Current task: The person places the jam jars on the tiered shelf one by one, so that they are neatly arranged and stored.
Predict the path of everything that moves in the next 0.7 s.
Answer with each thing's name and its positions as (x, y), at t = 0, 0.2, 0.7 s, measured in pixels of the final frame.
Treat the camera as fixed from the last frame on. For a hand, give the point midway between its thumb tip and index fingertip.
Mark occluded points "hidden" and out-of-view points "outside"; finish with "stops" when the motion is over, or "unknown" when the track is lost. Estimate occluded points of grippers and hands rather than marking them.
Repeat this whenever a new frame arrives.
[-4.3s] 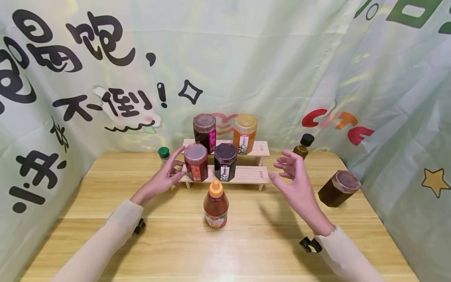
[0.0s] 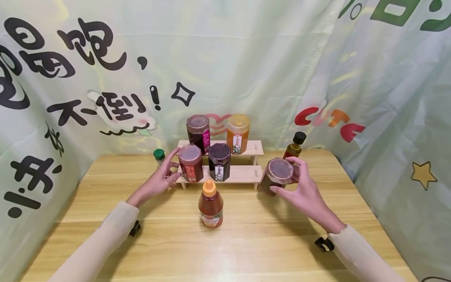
dark red-brown hexagonal jam jar: (276, 176) (270, 172) (254, 166)
right hand: (285, 174) (277, 168) (261, 164)

